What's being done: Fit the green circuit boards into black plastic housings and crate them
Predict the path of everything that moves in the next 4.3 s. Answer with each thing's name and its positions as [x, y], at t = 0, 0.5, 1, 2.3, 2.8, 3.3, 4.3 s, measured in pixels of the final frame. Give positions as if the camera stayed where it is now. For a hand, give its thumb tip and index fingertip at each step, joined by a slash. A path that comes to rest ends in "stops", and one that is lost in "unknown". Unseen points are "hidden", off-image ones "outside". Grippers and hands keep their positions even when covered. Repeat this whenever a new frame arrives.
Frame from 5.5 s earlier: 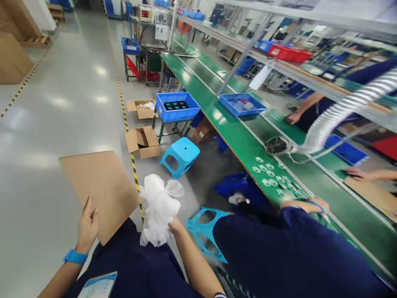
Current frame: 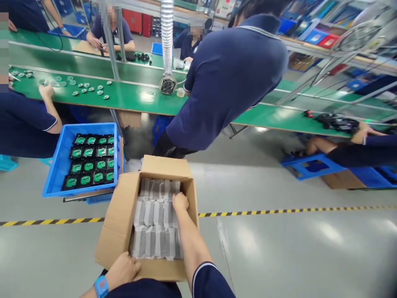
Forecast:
white foam sleeve: [174, 190] [170, 197] [155, 222] [143, 246] [132, 252] [122, 252] [134, 242]
black plastic housing: hidden hidden hidden hidden [164, 209] [161, 189] [161, 189]
black plastic housing: hidden hidden hidden [156, 219] [155, 218] [144, 213] [152, 198]
left hand: [143, 277]/[135, 273] [161, 207]/[160, 205] [152, 207]/[156, 210] unknown
right hand: [172, 195]/[177, 194] [166, 208]/[167, 210] [165, 214]/[160, 218] [166, 209]/[168, 206] [159, 211]/[162, 208] [146, 212]/[148, 207] [172, 213]/[175, 207]

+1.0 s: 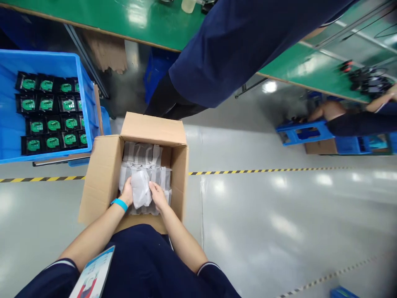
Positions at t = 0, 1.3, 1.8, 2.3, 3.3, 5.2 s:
white foam sleeve: [141, 188] [129, 209] [98, 241] [91, 234] [112, 215] hidden
white foam sleeve: hidden hidden hidden hidden [162, 178] [155, 202]
black plastic housing: hidden hidden [150, 175] [148, 153] stops
black plastic housing: hidden [141, 186] [140, 185] [127, 181] [138, 164] [138, 164]
right hand: [151, 181]/[146, 184] [152, 176]/[155, 171] [145, 178]/[149, 174] [130, 179]/[133, 174] [160, 178]/[163, 172] [164, 192]/[156, 192]

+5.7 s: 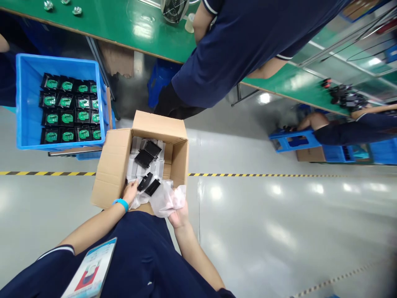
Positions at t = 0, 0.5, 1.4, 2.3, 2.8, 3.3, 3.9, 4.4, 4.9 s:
white foam sleeve: hidden hidden hidden [141, 189] [138, 189] [135, 196] [145, 198] [148, 215] [103, 198]
white foam sleeve: [166, 199] [169, 208] hidden hidden [180, 206] [172, 195] [163, 192] [144, 204] [73, 164]
black plastic housing: [145, 182] [141, 174] [145, 175] [150, 171] stops
black plastic housing: [153, 187] [154, 188] hidden [150, 177] [139, 181] [134, 172] [141, 179] [143, 191] [143, 191]
left hand: [141, 182]/[139, 180] [142, 183]/[140, 180] [150, 187]/[147, 183] [157, 174]/[156, 167] [152, 182]/[153, 177] [143, 172]/[144, 174] [152, 190]/[149, 179] [151, 222]/[149, 222] [84, 200]/[100, 206]
right hand: [176, 186]/[172, 188] [183, 195]/[180, 203] unknown

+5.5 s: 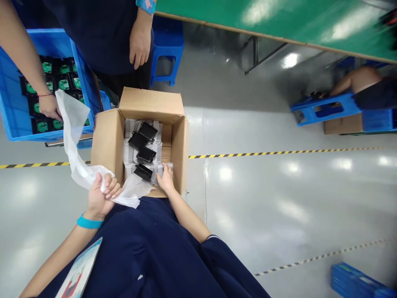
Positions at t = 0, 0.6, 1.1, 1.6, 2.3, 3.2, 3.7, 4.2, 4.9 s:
white foam sleeve: [129, 195] [77, 205] [18, 218] [70, 191] [102, 180] [99, 169] [89, 170] [69, 171] [55, 180]
white foam sleeve: [74, 141] [31, 179] outside [56, 188] [105, 148] [101, 144] [94, 148] [87, 156] [84, 165]
white foam sleeve: [166, 171] hidden hidden [160, 178] [127, 177] [126, 174] [122, 186] [109, 199] [94, 216]
black plastic housing: hidden hidden hidden hidden hidden hidden [134, 179] [141, 172] [142, 172]
right hand: [160, 173]/[162, 162] [162, 174]/[163, 167] [165, 180]/[166, 171] [167, 181]/[165, 168] [139, 189]/[128, 186] [136, 182]/[138, 166] [142, 167]/[138, 165] [141, 170]/[141, 165] [143, 166]/[142, 169]

